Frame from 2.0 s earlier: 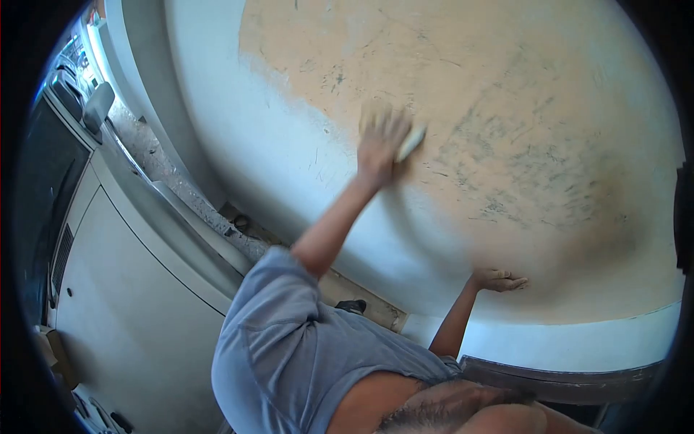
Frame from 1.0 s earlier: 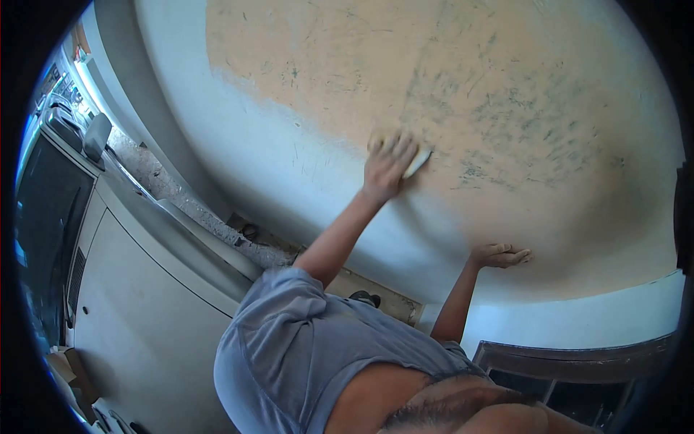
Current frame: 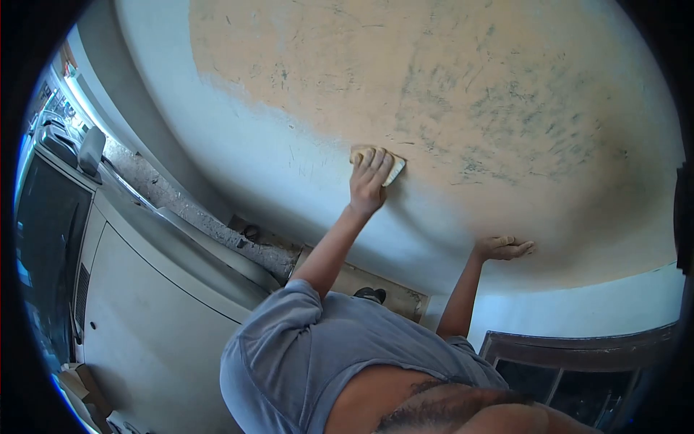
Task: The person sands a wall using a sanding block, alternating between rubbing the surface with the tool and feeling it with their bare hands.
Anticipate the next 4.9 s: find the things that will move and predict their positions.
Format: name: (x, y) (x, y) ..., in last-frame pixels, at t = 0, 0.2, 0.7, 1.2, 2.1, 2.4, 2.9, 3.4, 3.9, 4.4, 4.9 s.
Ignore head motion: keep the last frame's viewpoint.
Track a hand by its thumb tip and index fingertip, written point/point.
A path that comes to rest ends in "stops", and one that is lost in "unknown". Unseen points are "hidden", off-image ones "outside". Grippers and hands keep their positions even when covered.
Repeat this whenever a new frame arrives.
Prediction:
pale sanding block with sandpaper: (381, 162) (454, 12) (491, 24) (527, 41) (522, 156) (523, 173) (532, 177) (566, 172) (499, 257) (564, 238) (592, 213)
left hand: (391, 154)/(391, 139) (445, 44)/(442, 17) (487, 50)/(493, 22) (526, 76)/(528, 44) (522, 159)/(527, 130) (520, 188)/(530, 160) (536, 186)/(539, 156) (566, 182)/(572, 163) (497, 264)/(502, 258) (487, 158)/(486, 112) (479, 163)/(478, 122)
right hand: (512, 237)/(533, 242) (512, 236)/(533, 242) (511, 239)/(531, 243) (405, 311)/(406, 313) (419, 309)/(420, 310) (419, 311)/(419, 313) (425, 312)/(424, 313) (428, 316)/(427, 316) (494, 273)/(503, 250) (557, 245)/(563, 239) (576, 211)/(591, 199)

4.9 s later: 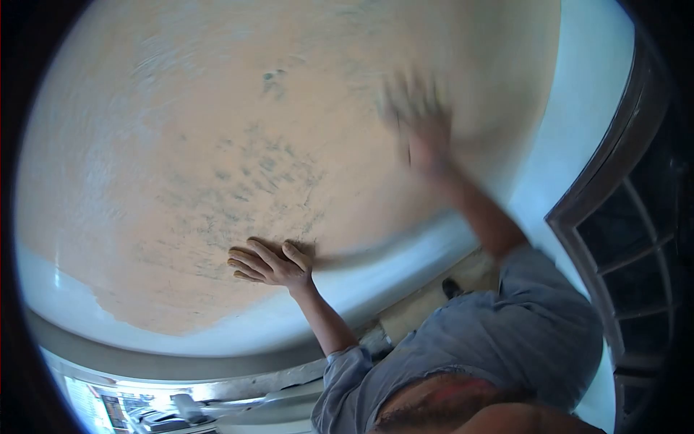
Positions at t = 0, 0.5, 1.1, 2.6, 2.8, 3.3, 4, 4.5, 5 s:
pale sanding block with sandpaper: (408, 100) (383, 53) (402, 172) (372, 191) (340, 55) (342, 55) (345, 55) (348, 102) (366, 143)
left hand: (283, 245)/(242, 241) (278, 252)/(254, 240) (254, 266)/(231, 253) (197, 286)/(171, 276) (199, 285)/(172, 275) (199, 286)/(169, 278) (200, 285)/(168, 280) unknown
right hand: (395, 127)/(381, 102) (370, 92)/(364, 66) (384, 163)/(380, 136) (357, 182)/(354, 156) (341, 92)/(335, 57) (401, 59)/(395, 38) (340, 78)/(322, 58) (331, 125)/(324, 100) (359, 144)/(345, 121)

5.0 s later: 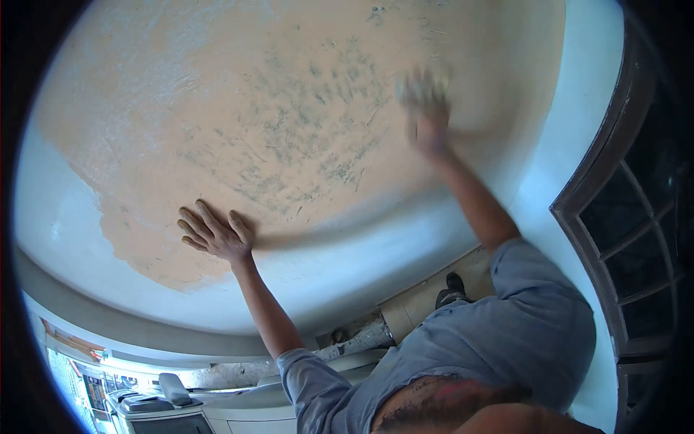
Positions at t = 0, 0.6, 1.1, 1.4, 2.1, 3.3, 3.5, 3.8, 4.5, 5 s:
pale sanding block with sandpaper: (421, 86) (405, 122) (352, 168) (329, 183) (277, 218) outside (377, 88) (431, 58) (514, 25) (548, 39)
left hand: (231, 212)/(197, 202) (230, 211)/(197, 201) (227, 211)/(199, 200) (221, 217)/(196, 206) (214, 225)/(190, 213) (208, 233)/(183, 225) (209, 234)/(183, 226) (211, 232)/(182, 228) (287, 189)/(245, 184) (294, 184)/(250, 181)
right hand: (415, 87)/(407, 66) (398, 124)/(391, 103) (339, 176)/(325, 162) (217, 117)/(214, 101) (268, 220)/(252, 212) outside (364, 80)/(355, 52) outside (507, 28)/(502, 16) (543, 47)/(542, 39)

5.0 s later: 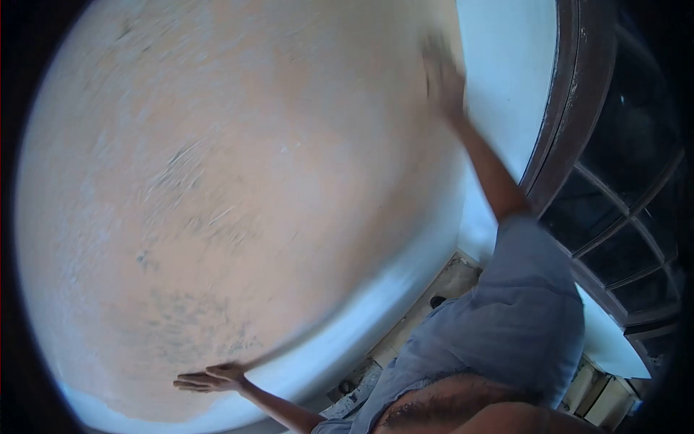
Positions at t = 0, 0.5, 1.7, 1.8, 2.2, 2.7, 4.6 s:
pale sanding block with sandpaper: (435, 50) (446, 42) (368, 198) (339, 153) (340, 271) (383, 342) (415, 307)
right hand: (429, 66)/(426, 53) (443, 55)/(443, 36) (357, 221)/(342, 213) (330, 181)/(311, 170) (334, 292)/(321, 286) (387, 343)/(380, 344) (413, 307)/(413, 304)

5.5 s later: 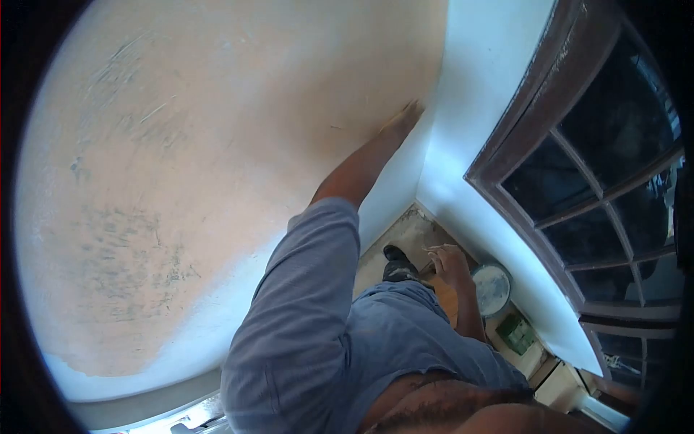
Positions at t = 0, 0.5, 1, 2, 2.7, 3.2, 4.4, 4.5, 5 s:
pale sanding block with sandpaper: (436, 252) (435, 247) (416, 258) (217, 324) (96, 326) (107, 326) (112, 357) (111, 356) (105, 352)
left hand: (409, 135)/(421, 116) (273, 180)/(252, 164) (326, 182)/(368, 160) (230, 340)/(223, 335) (109, 326)/(94, 330) (117, 322)/(102, 326) (124, 360)/(114, 355) (103, 363)/(95, 360) (92, 373)/(83, 372)
right hand: (433, 254)/(432, 250) (427, 249)/(430, 247) (413, 265)/(410, 259) (237, 308)/(224, 296) (135, 174)/(109, 128) (136, 173)/(113, 124) (147, 160)/(125, 119) (143, 165)/(120, 125) (147, 169)/(115, 126)

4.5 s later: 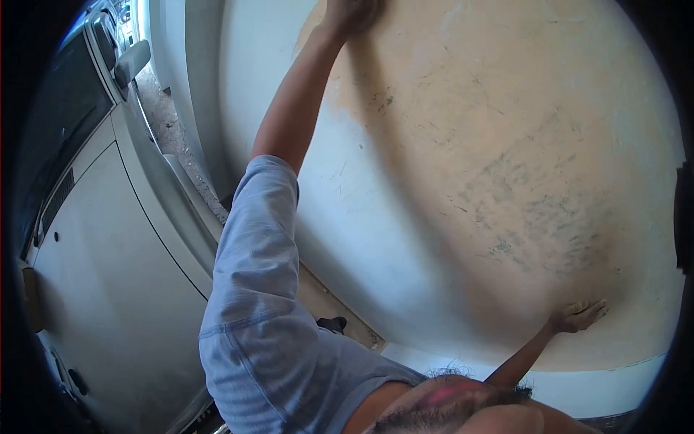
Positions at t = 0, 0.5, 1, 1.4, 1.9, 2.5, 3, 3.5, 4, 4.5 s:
pale sanding block with sandpaper: (389, 35) (424, 45) (465, 60) (499, 77) (536, 133) (446, 43) outside outside (441, 9) (495, 88)
left hand: (373, 5)/outside outside (477, 10)/outside (484, 104)/(498, 77) (515, 165)/(535, 144) (473, 50)/(486, 29) outside outside (424, 39)/(441, 18) (477, 117)/(491, 97)

